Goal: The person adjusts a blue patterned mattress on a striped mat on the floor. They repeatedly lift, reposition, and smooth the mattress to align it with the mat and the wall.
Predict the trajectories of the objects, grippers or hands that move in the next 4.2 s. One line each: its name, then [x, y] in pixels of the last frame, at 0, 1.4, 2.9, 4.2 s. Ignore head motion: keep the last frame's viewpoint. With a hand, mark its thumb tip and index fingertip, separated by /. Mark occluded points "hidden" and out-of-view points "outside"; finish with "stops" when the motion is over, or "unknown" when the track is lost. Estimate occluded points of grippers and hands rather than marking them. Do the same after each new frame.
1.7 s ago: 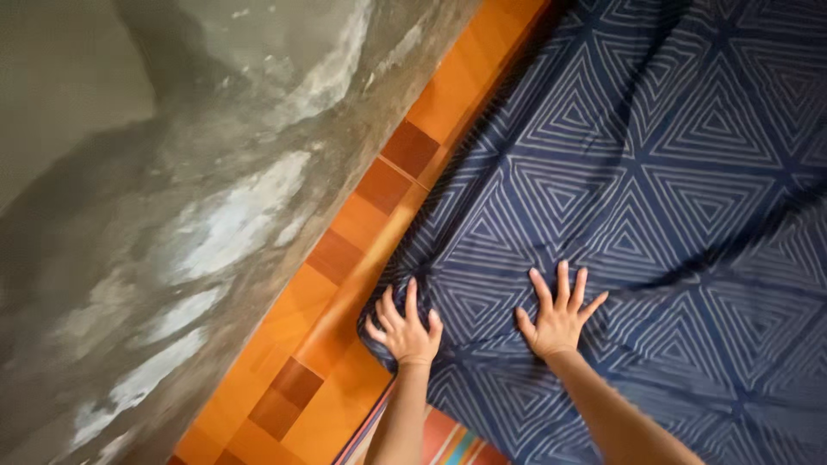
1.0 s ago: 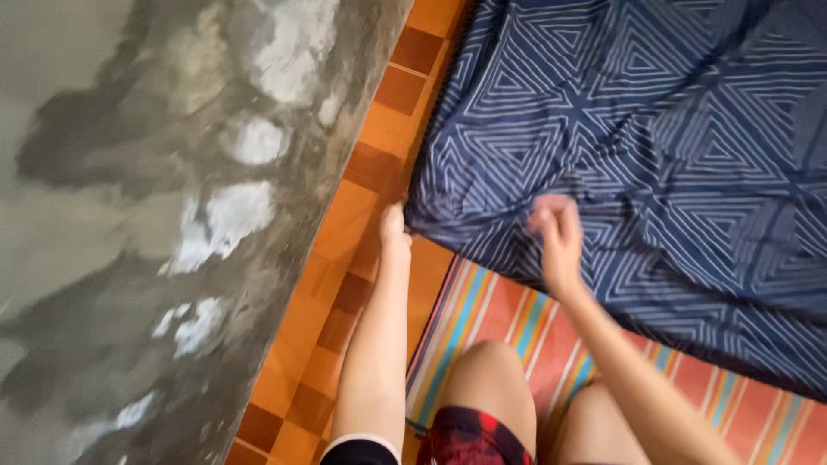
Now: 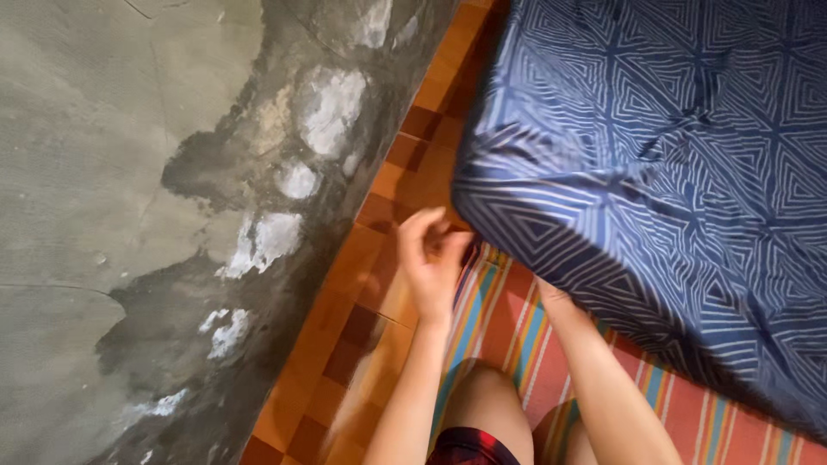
blue patterned mattress: [672, 181] [767, 173] [718, 220] outside
left hand: [457, 235]/[437, 221] [539, 132]/[550, 131] [490, 302]/[488, 295] [514, 234]/[480, 211]
right hand: [562, 231]/[547, 212] [635, 176]/[619, 155] [637, 354]/[621, 345] outside

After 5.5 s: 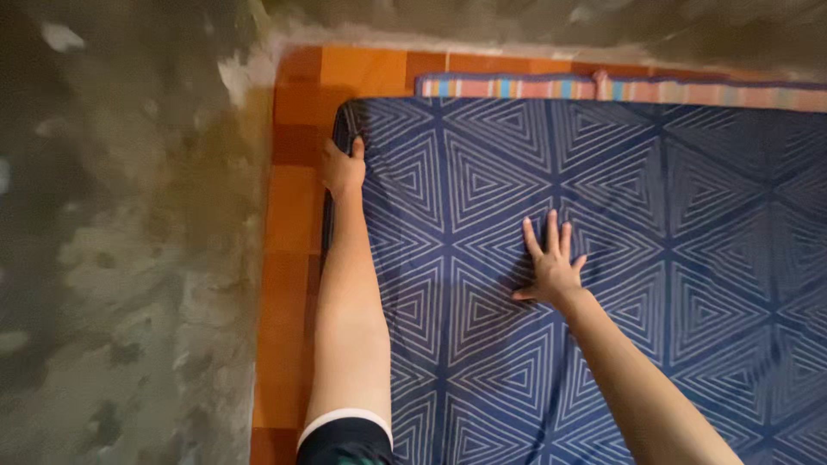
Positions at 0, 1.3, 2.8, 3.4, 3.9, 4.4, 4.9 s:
blue patterned mattress: [607, 284] [702, 439] outside outside [690, 326] stops
left hand: [357, 138]/[326, 138] outside outside [533, 316]/[520, 303] [250, 249]/[239, 240] [338, 256]/[333, 252] [553, 170]/[543, 165]
right hand: [515, 302]/[525, 218] [587, 320]/[571, 281] unknown

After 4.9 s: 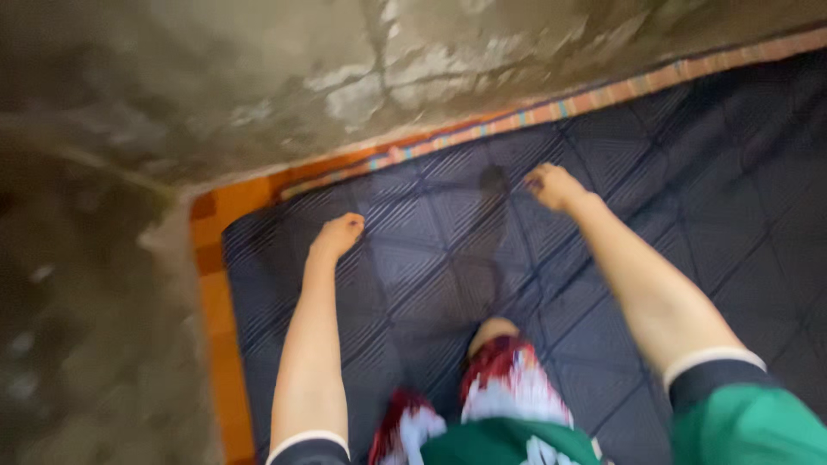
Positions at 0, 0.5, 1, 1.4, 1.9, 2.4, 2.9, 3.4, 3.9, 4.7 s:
blue patterned mattress: [659, 232] [659, 232] [571, 249] [549, 255] [540, 257] stops
left hand: [361, 226]/[360, 222] [412, 187]/[408, 181] [408, 199]/[378, 192] [397, 208]/[379, 192] [404, 185]/[394, 172] [401, 259]/[384, 243] [387, 384]/[365, 373] [371, 382]/[352, 371] outside outside
right hand: [533, 192]/[529, 181] [513, 158]/[507, 145] [504, 154]/[517, 151] [507, 154]/[514, 148] [501, 142]/[508, 122] [463, 273]/[465, 247] [449, 320]/[455, 290] [439, 314]/[444, 285] [421, 361]/[418, 337] outside

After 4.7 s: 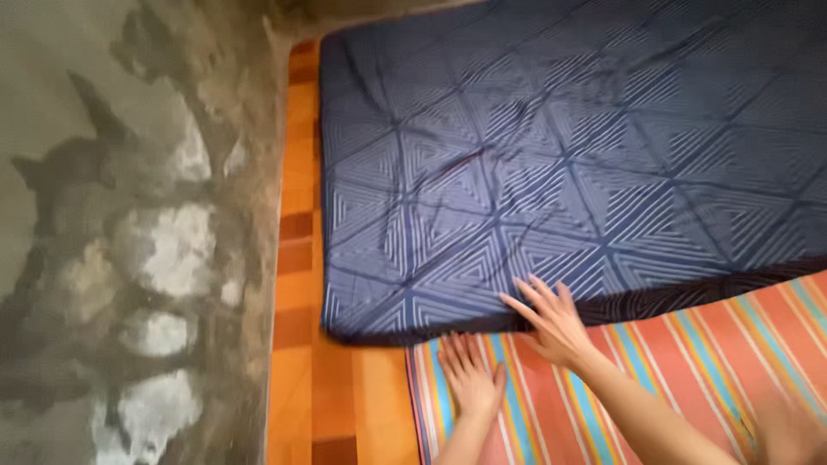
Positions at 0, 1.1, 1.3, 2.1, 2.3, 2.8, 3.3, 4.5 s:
blue patterned mattress: [607, 155] [607, 155] [607, 155] [688, 172] [684, 172] [674, 189] [644, 190] [615, 149]
left hand: [503, 364]/[465, 335] [459, 382]/[427, 347] [456, 383]/[428, 348] [496, 292]/[497, 300] [510, 279]/[506, 285] [531, 318]/[529, 323] [508, 387]/[486, 373] [457, 379]/[428, 317]
right hand: [517, 341]/[510, 299] [578, 372]/[604, 337] [578, 372]/[607, 338] [576, 410]/[602, 343] [580, 414]/[607, 342] [578, 407]/[597, 345] [569, 406]/[583, 355] [644, 246]/[631, 238]

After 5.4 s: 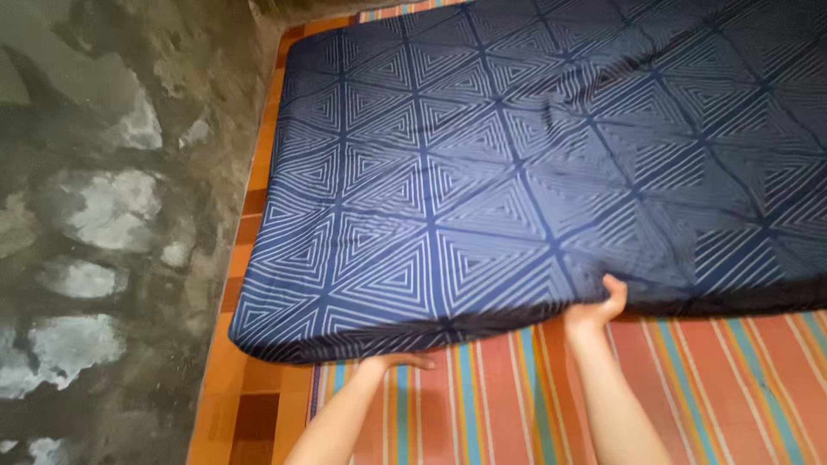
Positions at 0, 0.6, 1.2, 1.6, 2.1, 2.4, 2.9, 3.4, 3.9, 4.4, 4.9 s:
blue patterned mattress: [594, 149] [617, 172] [603, 169] [603, 174] [612, 187] [624, 175] stops
left hand: [432, 372]/[418, 324] [431, 393]/[406, 330] [387, 319]/[382, 326] [390, 312]/[389, 324] [399, 284]/[416, 299] [448, 250]/[438, 281] outside/[823, 34] unknown
right hand: [611, 277]/[600, 260] [589, 305]/[577, 286] [635, 317]/[624, 316] [628, 318]/[631, 318] [681, 312]/[649, 292] [705, 262]/[707, 254] unknown

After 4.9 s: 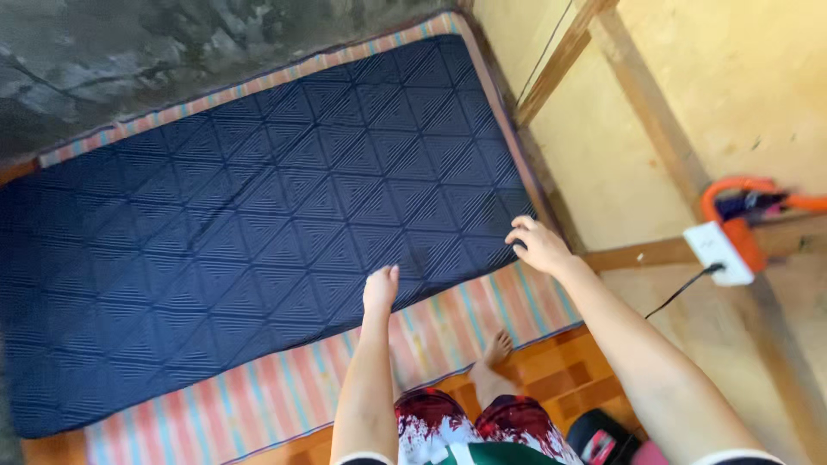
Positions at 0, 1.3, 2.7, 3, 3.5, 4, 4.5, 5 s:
striped floor mat: [310, 381] [310, 381] [380, 63] [372, 382] stops
left hand: [399, 261]/[394, 267] [471, 111]/[470, 110] [467, 112]/[467, 107] [466, 115]/[466, 110] [476, 156]/[465, 147] [491, 257]/[478, 251] [447, 331]/[442, 333] [448, 322]/[454, 308]
right hand: [517, 243]/[512, 238] [523, 130]/[520, 129] [488, 110]/[488, 87] [488, 108]/[474, 92] [506, 133]/[497, 114] [544, 218]/[543, 200] [552, 278]/[554, 262] [529, 277]/[543, 267]

